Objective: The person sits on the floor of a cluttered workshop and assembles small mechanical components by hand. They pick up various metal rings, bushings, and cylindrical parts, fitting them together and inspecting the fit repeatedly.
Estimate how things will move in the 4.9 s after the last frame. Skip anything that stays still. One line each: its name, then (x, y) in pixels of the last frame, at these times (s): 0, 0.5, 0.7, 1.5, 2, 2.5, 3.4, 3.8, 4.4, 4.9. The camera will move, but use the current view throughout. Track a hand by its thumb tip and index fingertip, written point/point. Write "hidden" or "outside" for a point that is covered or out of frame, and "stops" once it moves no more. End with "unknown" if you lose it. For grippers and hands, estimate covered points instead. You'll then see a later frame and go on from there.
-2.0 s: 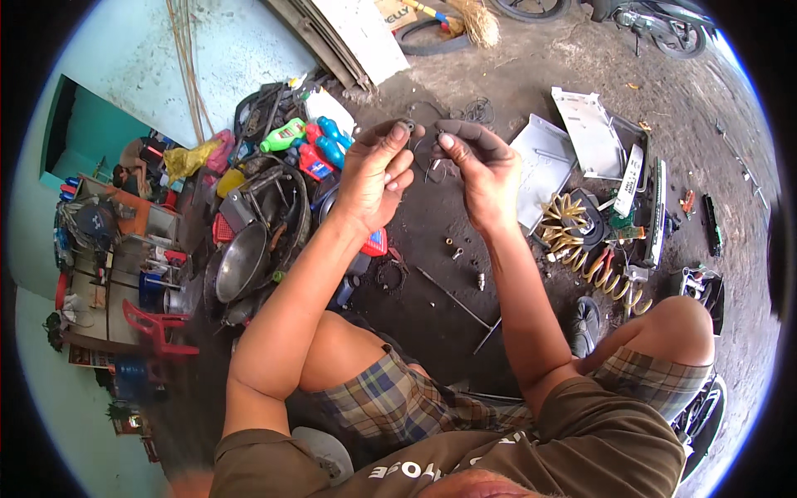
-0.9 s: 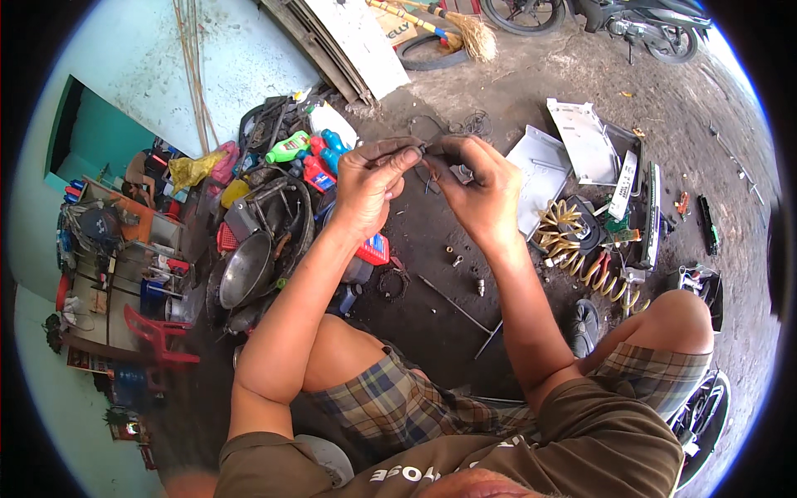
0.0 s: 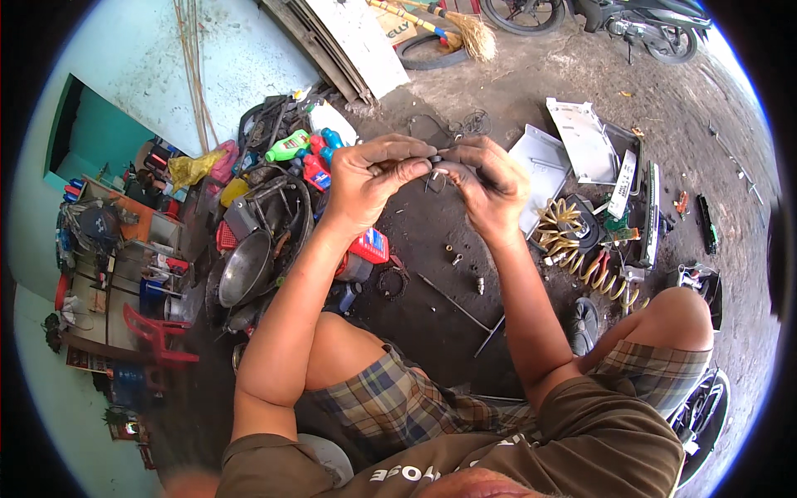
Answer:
small dark grey washer: (435, 158) (428, 144) (427, 144) (431, 152) (430, 144) (429, 142) (431, 146) stops
left hand: (426, 164)/(428, 149) (421, 152)/(421, 140) (420, 149)/(420, 139) (423, 159)/(424, 153) (422, 151)/(422, 142) (419, 154)/(419, 141) (424, 154)/(424, 137) (421, 157)/(416, 136) (424, 157)/(419, 136) (424, 159)/(424, 139)
right hand: (440, 166)/(449, 153) (437, 157)/(440, 148) (435, 154)/(437, 152) (436, 162)/(443, 162) (436, 154)/(442, 149) (436, 153)/(440, 145) (441, 147)/(442, 138) (436, 153)/(440, 142) (449, 147)/(433, 146) (447, 146)/(433, 147)

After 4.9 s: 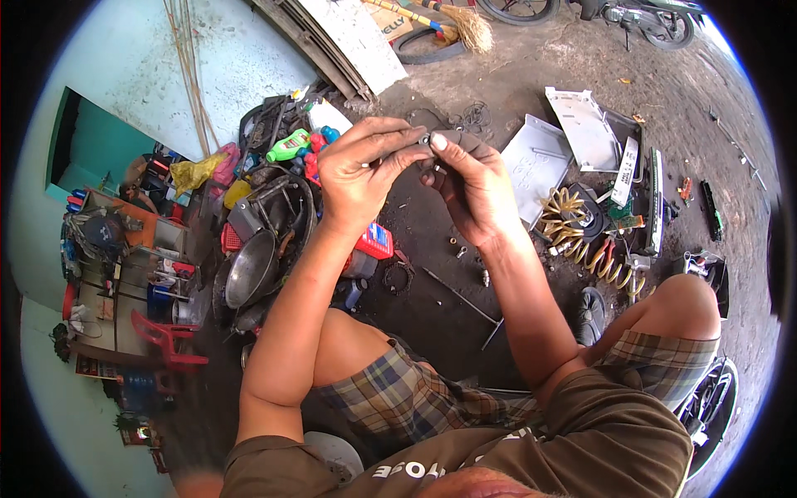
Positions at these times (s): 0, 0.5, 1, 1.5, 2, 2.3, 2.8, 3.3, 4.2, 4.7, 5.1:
small dark grey washer: (423, 141) (423, 140) (424, 142) (425, 138) (427, 141) (435, 136) (429, 139) (423, 142) (397, 163) (414, 151) (428, 157)
short brass nut: (452, 240) (452, 240) (452, 240) (452, 240) (452, 240) (452, 240) (452, 240) (452, 240) (438, 190) (430, 163) (434, 160)
cylindrical brass fitting: (371, 163) (371, 162) (372, 162) (374, 162) (375, 163) (392, 150) hidden hidden hidden (367, 165) (378, 165)
left hand: (421, 152)/(419, 131) (421, 152)/(411, 130) (421, 155)/(409, 132) (419, 148)/(412, 130) (423, 151)/(420, 131) (382, 121)/(417, 117) (429, 148)/(429, 131) (416, 146)/(421, 139) (392, 168)/(391, 161) (407, 160)/(403, 150) (423, 167)/(420, 158)
right hand: (443, 138)/(430, 139) (439, 136)/(428, 145) (442, 136)/(431, 143) (443, 141)/(435, 141) (443, 140)/(437, 141) (448, 135)/(442, 133) (441, 138)/(437, 142) (443, 145)/(443, 148) (443, 218)/(440, 213) (442, 166)/(428, 153) (449, 162)/(437, 150)

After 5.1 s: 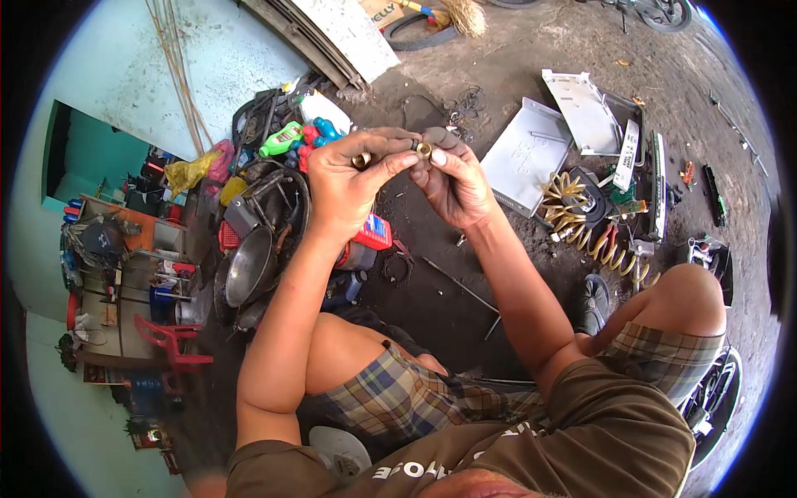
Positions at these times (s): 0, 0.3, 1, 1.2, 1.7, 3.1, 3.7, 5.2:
small dark grey washer: (415, 147) (412, 147) (400, 141) (396, 139) (402, 137) (400, 134) (401, 133) (382, 123)
short brass nut: (423, 149) (420, 152) (410, 143) (406, 140) (410, 138) (412, 135) (414, 135) (406, 126)
left hand: (410, 159)/(406, 149) (407, 162)/(402, 151) (397, 155)/(390, 143) (391, 151)/(386, 139) (400, 150)/(394, 141) (394, 146)/(390, 132) (393, 147)/(390, 133) (371, 128)/(387, 123)
right hand: (439, 151)/(426, 139) (439, 154)/(424, 138) (429, 147)/(419, 138) (425, 143)/(416, 134) (426, 139)/(418, 131) (430, 136)/(412, 133) (432, 137)/(407, 130) (415, 132)/(414, 129)

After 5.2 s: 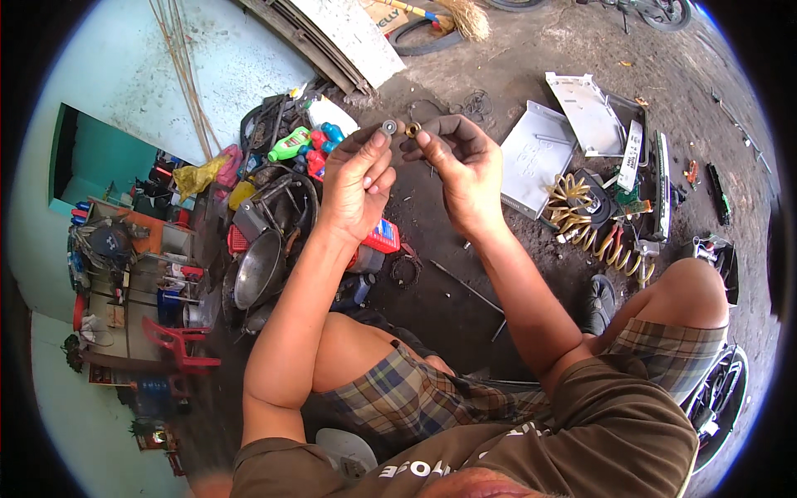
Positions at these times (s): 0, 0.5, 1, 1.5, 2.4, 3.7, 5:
small dark grey washer: (389, 127) (390, 126) (391, 129) (393, 129) (395, 130) (404, 132) (404, 131)
short brass nut: (412, 129) (413, 129) (416, 129) (416, 128) (420, 128) (414, 134) (430, 127)
left hand: (379, 133)/(394, 127) (377, 134)/(394, 130) (381, 136)/(391, 130) (384, 138)/(391, 126) (385, 141)/(388, 125) (400, 147)/(393, 127) (392, 142)/(391, 126)
right hand: (421, 135)/(420, 133) (423, 135)/(422, 133) (428, 132)/(426, 131) (430, 130)/(428, 129) (435, 131)/(430, 128) (426, 132)/(415, 131) (436, 125)/(430, 126)

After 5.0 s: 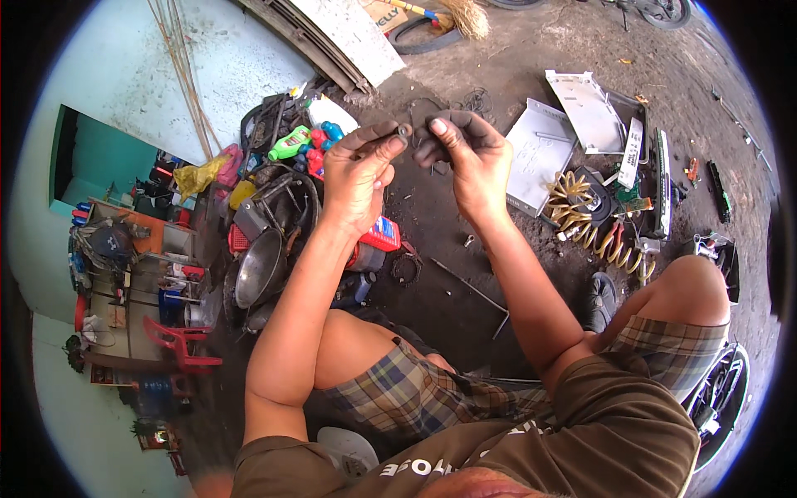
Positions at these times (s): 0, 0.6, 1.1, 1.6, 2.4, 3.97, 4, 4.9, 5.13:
short brass nut: (431, 124) (422, 129) (420, 136) (418, 139) (420, 138) (410, 130) stops
left hand: (393, 140)/(392, 124) (403, 144)/(398, 126) (409, 149)/(403, 134) (409, 151)/(403, 135) (411, 149)/(403, 134) (402, 139)/(402, 128) stops
right hand: (437, 123)/(431, 123) (431, 130)/(424, 123) (427, 135)/(425, 129) (425, 138)/(424, 130) (428, 142)/(418, 137) (421, 133)/(415, 138) (420, 134)/(415, 137) (424, 133)/(420, 129) (423, 135)/(418, 130)

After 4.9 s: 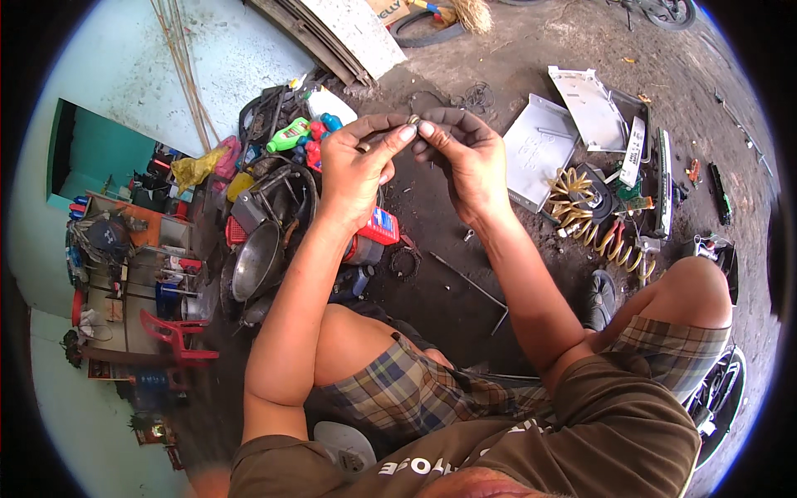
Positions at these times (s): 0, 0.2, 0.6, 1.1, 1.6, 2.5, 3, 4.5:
cylindrical brass fitting: (364, 146) (362, 148) (362, 151) (364, 151) (361, 149) (364, 151) hidden (383, 147)

